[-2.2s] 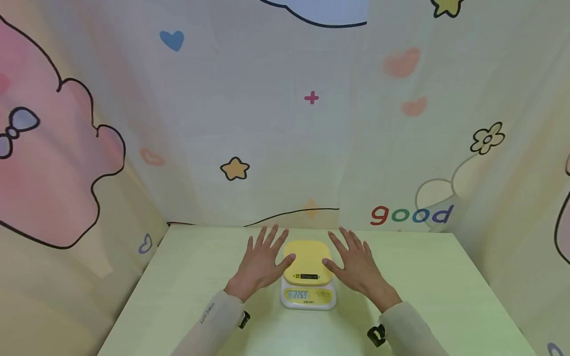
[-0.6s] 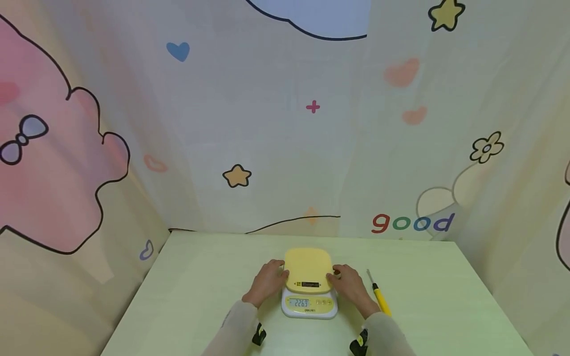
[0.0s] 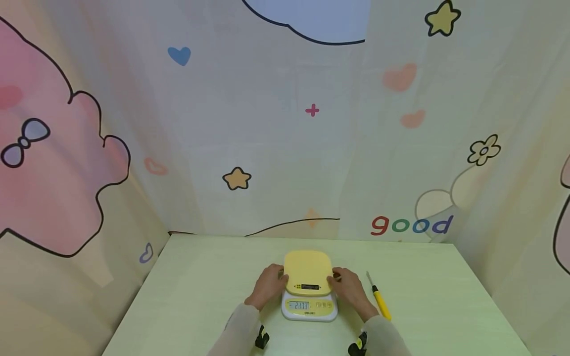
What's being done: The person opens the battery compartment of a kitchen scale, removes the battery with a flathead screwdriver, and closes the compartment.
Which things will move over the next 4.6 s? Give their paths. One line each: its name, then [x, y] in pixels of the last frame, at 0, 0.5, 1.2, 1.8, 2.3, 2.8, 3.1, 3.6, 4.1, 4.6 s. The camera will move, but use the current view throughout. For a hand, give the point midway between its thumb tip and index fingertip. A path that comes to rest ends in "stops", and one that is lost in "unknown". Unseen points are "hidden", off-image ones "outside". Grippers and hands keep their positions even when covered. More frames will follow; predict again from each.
yellow and white kitchen scale: [309, 285] [309, 285] [309, 282] [309, 276] [309, 269] [309, 263] [309, 260] [310, 256] [311, 258] [313, 261]
left hand: [289, 265] [289, 265] [289, 261] [288, 258] [288, 253] [287, 248] [288, 248] [288, 248] [289, 253] [290, 253]
right hand: [331, 268] [331, 266] [333, 263] [332, 260] [333, 255] [334, 252] [334, 252] [335, 251] [336, 255] [336, 258]

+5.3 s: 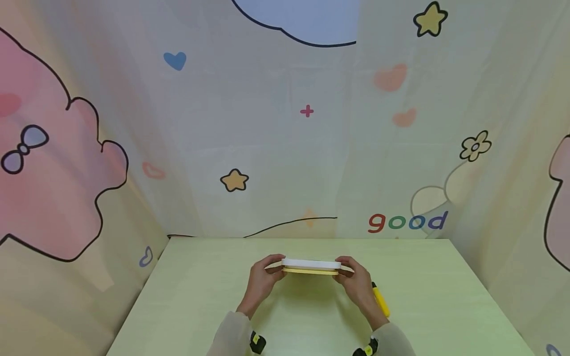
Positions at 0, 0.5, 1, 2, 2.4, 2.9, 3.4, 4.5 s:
yellow and white kitchen scale: [312, 266] [312, 270] [312, 274] [311, 282] stops
small white battery cover: hidden hidden [301, 269] [299, 280] [299, 286] stops
left hand: [290, 259] [290, 262] [288, 265] [287, 273] [287, 278] [288, 280] [285, 269] [288, 252]
right hand: [334, 262] [336, 265] [336, 270] [335, 272] [335, 276] [335, 277] [336, 280] [334, 302]

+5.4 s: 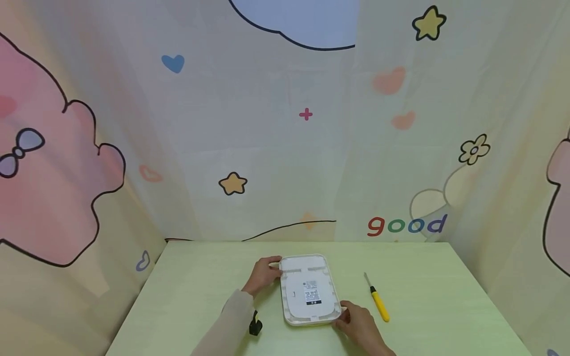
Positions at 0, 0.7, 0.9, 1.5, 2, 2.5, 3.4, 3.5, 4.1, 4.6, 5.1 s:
small white battery cover: [298, 294] [301, 297] [303, 297] [305, 300] [308, 300] stops
left hand: [286, 259] [281, 266] [281, 268] [277, 276] [274, 281] [274, 288] [275, 296] [275, 296] [270, 279] [270, 275] [274, 277]
right hand: [336, 305] [341, 296] [343, 294] [343, 287] [343, 279] [341, 272] [337, 266] [337, 265] [336, 267] [327, 274] [319, 284]

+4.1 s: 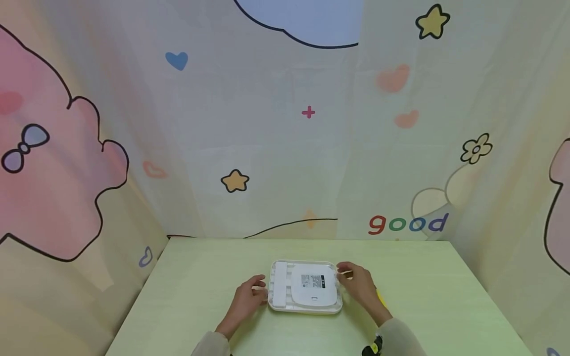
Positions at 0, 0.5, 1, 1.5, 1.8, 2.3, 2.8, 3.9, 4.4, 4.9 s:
right hand: [337, 265] [328, 271] [320, 281] [315, 284] [313, 285] [315, 288] [318, 291] [316, 289] [316, 285] [318, 282]

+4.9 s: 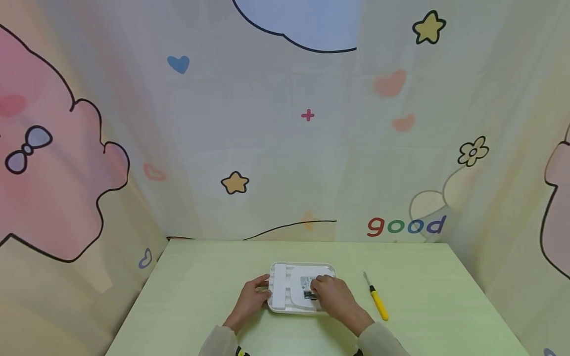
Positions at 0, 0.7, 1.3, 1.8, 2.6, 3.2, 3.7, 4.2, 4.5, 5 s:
small white battery cover: [313, 290] [319, 288] [329, 281] [337, 273] [349, 265] stops
right hand: [317, 283] [319, 280] [327, 271] [337, 263] [349, 256] [350, 256] [348, 257] [348, 259] [350, 260] [356, 266]

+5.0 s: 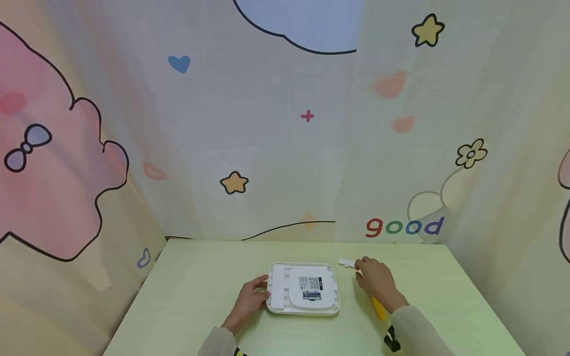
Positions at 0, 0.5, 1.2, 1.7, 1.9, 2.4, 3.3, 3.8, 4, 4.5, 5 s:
yellow-handled flathead screwdriver: [377, 304] [377, 304] [377, 304] [374, 295] [373, 294] [375, 286] [368, 278] [361, 280] [356, 282] [347, 288] [343, 289]
right hand: [355, 266] [359, 275] [365, 281] [366, 285] [367, 283] [367, 276] [360, 272] [353, 276] [349, 279] [341, 284] [338, 285]

